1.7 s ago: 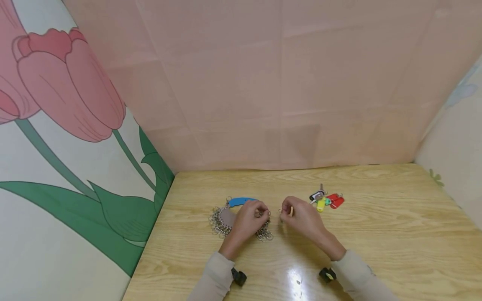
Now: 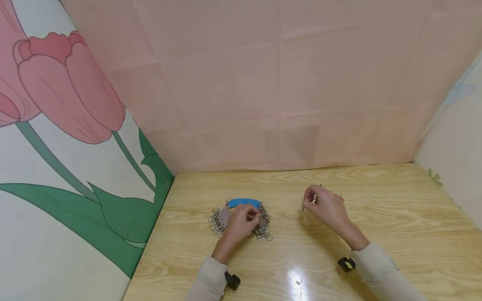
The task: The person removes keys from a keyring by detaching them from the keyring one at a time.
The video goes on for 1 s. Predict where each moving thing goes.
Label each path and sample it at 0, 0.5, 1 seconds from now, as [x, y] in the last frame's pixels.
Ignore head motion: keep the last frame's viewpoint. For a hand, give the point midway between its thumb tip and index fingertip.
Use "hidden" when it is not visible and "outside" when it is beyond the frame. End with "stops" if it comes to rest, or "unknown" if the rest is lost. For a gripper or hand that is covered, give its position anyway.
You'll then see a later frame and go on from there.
small metal key: [304, 207] [309, 206] [314, 204]
right hand: [316, 200] [321, 199] [327, 198]

